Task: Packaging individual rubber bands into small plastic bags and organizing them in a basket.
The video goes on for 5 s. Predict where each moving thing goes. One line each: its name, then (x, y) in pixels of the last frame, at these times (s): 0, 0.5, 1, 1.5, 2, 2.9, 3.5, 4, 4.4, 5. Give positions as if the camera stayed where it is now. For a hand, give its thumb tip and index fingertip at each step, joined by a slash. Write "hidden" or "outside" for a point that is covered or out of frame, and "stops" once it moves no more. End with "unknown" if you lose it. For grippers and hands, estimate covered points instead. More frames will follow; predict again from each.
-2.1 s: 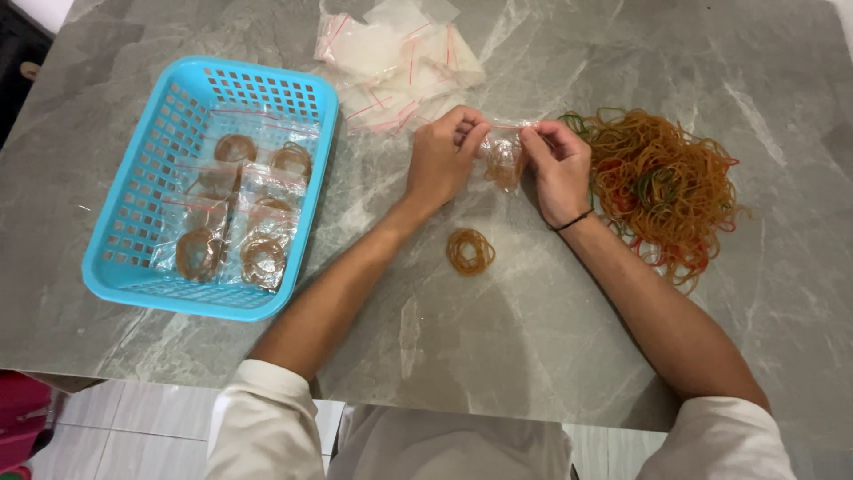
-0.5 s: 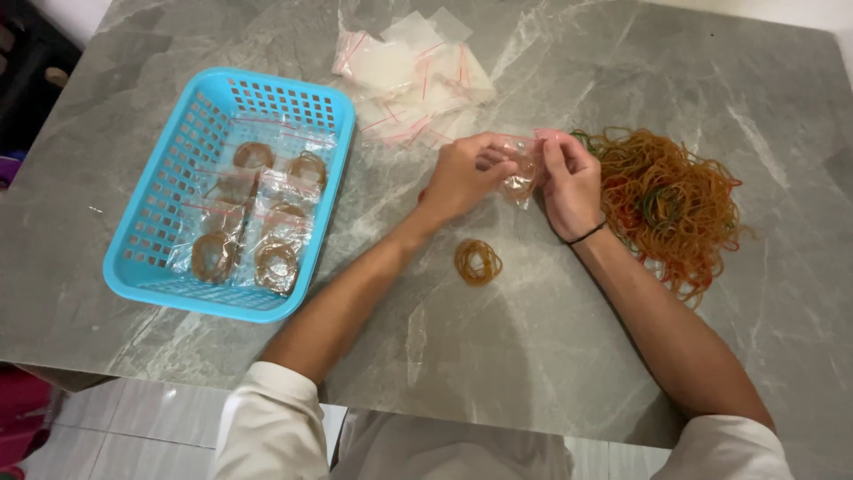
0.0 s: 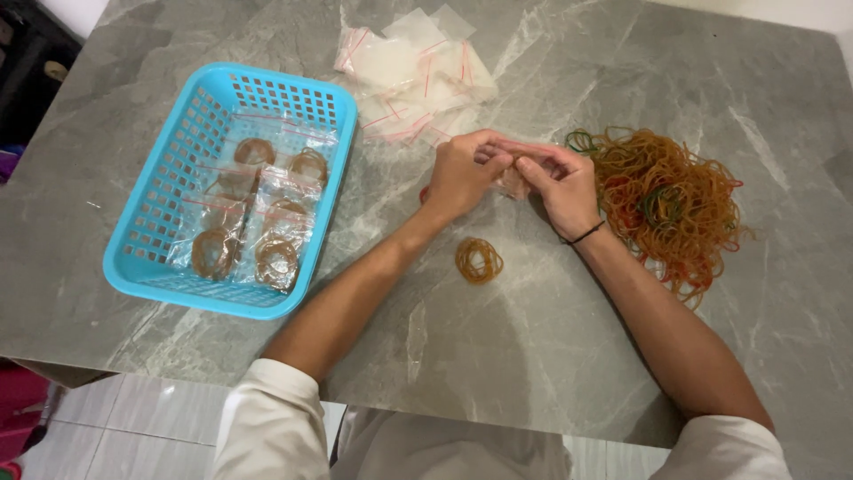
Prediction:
small zip bag filled with rubber bands: (513, 175) (522, 168) (531, 146) (517, 145) (525, 162) (531, 169) (514, 176) (519, 178) (524, 187) (516, 175)
left hand: (514, 155)/(515, 146) (525, 144)/(523, 134) (523, 154)/(518, 155) (531, 166)/(518, 162) (534, 149)/(531, 147) (522, 155)/(520, 150) (517, 144)/(518, 137) (511, 147)/(501, 130) (519, 156)/(509, 140) (514, 147)/(506, 129)
right hand: (510, 158)/(512, 139) (518, 165)/(517, 151) (535, 143)/(542, 142) (528, 151)/(527, 150) (533, 160)/(531, 146) (541, 146)/(542, 135) (529, 152)/(528, 148) (530, 154)/(531, 151) (527, 158)/(528, 159) (536, 150)/(541, 159)

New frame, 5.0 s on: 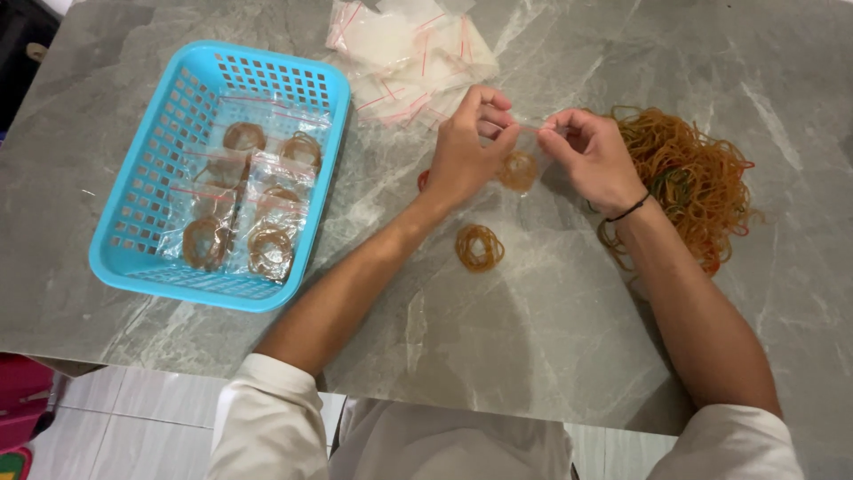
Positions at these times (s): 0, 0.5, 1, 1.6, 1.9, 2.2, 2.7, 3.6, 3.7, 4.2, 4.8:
small zip bag filled with rubber bands: (518, 159) (519, 158) (513, 146) (530, 140) (525, 144) (426, 117) (230, 139) (240, 132) stops
left hand: (516, 129)/(508, 110) (520, 132)/(505, 116) (509, 121)/(485, 104) (533, 139)/(525, 128) (536, 137)/(529, 125) (411, 107)/(437, 117) (207, 121)/(181, 110) (478, 182)/(481, 181) (479, 153)/(480, 155) (465, 102)/(464, 105) (460, 100)/(460, 106)
right hand: (540, 132)/(544, 141) (536, 133)/(541, 141) (545, 129)/(546, 134) (540, 144)/(543, 131) (542, 137)/(547, 131) (538, 139)/(524, 144) (530, 151)/(522, 152) (523, 158)/(519, 152) (518, 154)/(518, 149) (472, 65)/(477, 42) (487, 73)/(488, 70)

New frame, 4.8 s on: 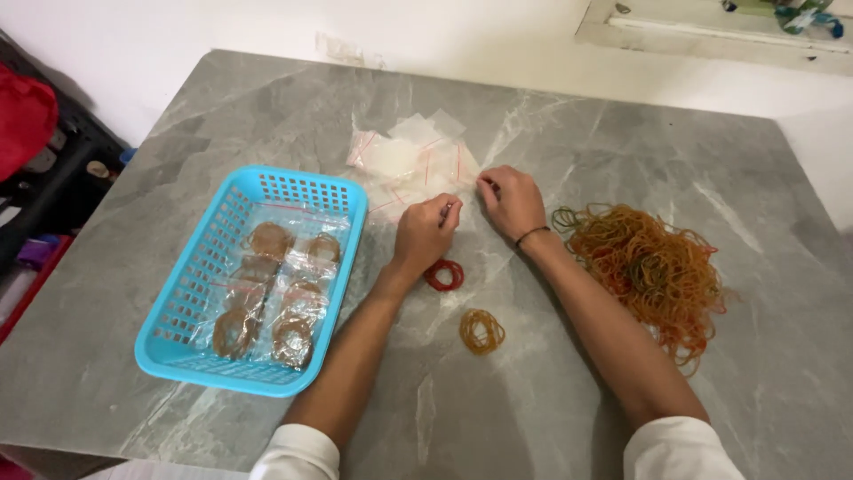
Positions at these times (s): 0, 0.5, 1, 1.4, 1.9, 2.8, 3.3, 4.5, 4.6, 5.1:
clear zip bag with red seal: (465, 165) (509, 175) (504, 221) (506, 231) (515, 237) (511, 233) (524, 231) (531, 201) (528, 201) (512, 214)
left hand: (458, 205)/(459, 210) (458, 204)/(460, 206) (499, 215)/(497, 195) (499, 223)/(499, 214) (529, 231)/(512, 231) (504, 223)/(506, 221) (520, 224)/(512, 229) (518, 248)/(520, 242) (517, 252)/(518, 246) (500, 201)/(481, 178)
right hand: (479, 183)/(480, 181) (529, 169)/(530, 170) (530, 211)/(534, 208) (522, 239)/(518, 236) (514, 246)/(517, 234) (517, 236)/(522, 227) (521, 231)/(525, 234) (540, 221)/(544, 217) (537, 217)/(543, 215) (523, 225)/(519, 218)

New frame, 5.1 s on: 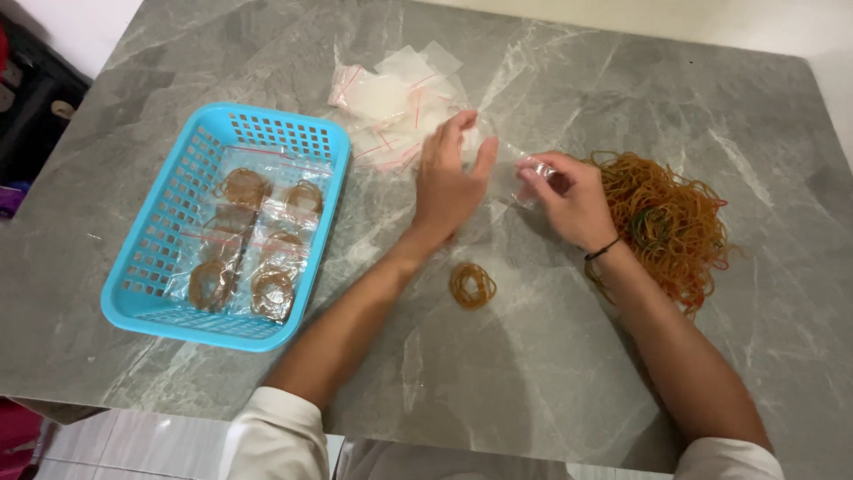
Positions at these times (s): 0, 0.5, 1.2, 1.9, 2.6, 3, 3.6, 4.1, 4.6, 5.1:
clear zip bag with red seal: (507, 160) (505, 164) (518, 185) (524, 202) (492, 150) (495, 155) (494, 159) stops
small bundle of tan rubber bands: (472, 285) (472, 285) (472, 285) (472, 285) (472, 285) (468, 285) (495, 231) (490, 242) (496, 228) (503, 215)
left hand: (493, 144)/(474, 118) (486, 142)/(481, 139) (514, 224)/(536, 141) (526, 219)/(543, 168) (503, 164)/(491, 121) (504, 167)/(494, 127) (505, 174)/(493, 133) stops
right hand: (518, 173)/(514, 165) (532, 169)/(530, 165) (524, 174)/(525, 171) (533, 181)/(523, 180) (480, 249)/(479, 245) (478, 272)/(479, 271) (513, 218)/(514, 219) (501, 230)/(502, 232) (504, 221)/(510, 220) (514, 198)/(504, 192)

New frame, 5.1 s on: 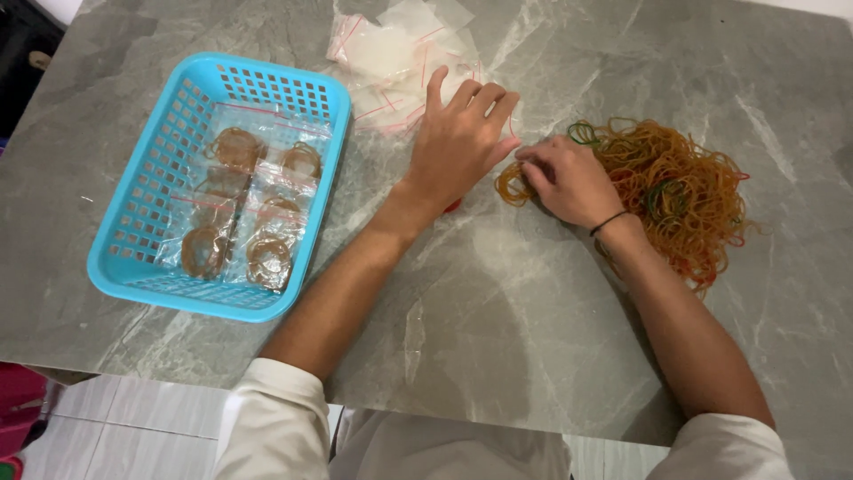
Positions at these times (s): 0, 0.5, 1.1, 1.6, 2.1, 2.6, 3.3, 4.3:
clear zip bag with red seal: (508, 125) (507, 124) (505, 118) (524, 166) (467, 227) (467, 235) stops
single tan rubber band: hidden (527, 167) (534, 149) (509, 220) (507, 225) (518, 227) (475, 219) hidden
left hand: (516, 144)/(510, 97) (514, 142)/(508, 99) (513, 134)/(508, 92) (536, 184)/(535, 137) (484, 246)/(482, 203) (484, 250)/(479, 210) (481, 243)/(473, 202) (480, 238)/(478, 201)
right hand: (527, 167)/(516, 160) (531, 155)/(531, 157) (555, 139)/(553, 142) (530, 222)/(529, 214) (525, 226)/(530, 220) (531, 229)/(542, 223) (482, 227)/(489, 220) (466, 253)/(454, 247)

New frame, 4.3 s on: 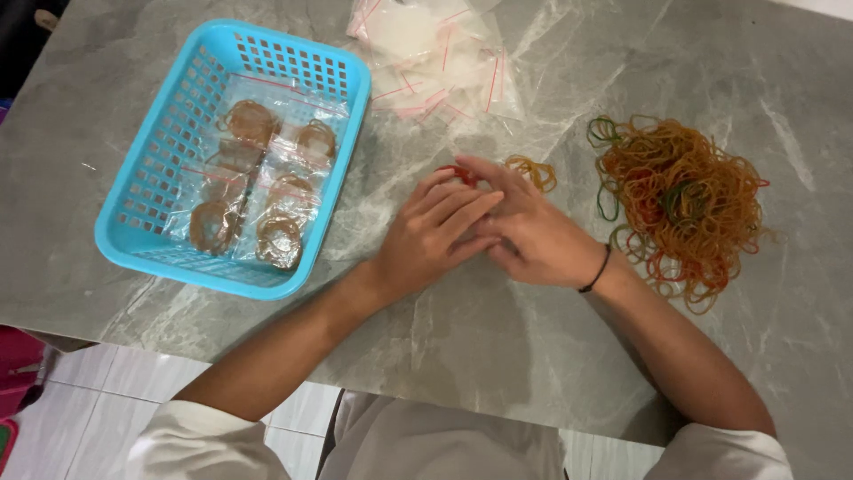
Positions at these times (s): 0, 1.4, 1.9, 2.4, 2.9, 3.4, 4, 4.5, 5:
single tan rubber band: hidden hidden hidden (551, 150) (531, 215) (524, 211) (527, 224) (498, 219) hidden
right hand: (484, 245)/(472, 238) (535, 175)/(542, 166) (529, 164)/(535, 153) (565, 141)/(568, 135) (545, 205)/(550, 199) (535, 224)/(550, 214) (534, 226)/(547, 224) (501, 225)/(506, 221) (501, 237)/(486, 224)

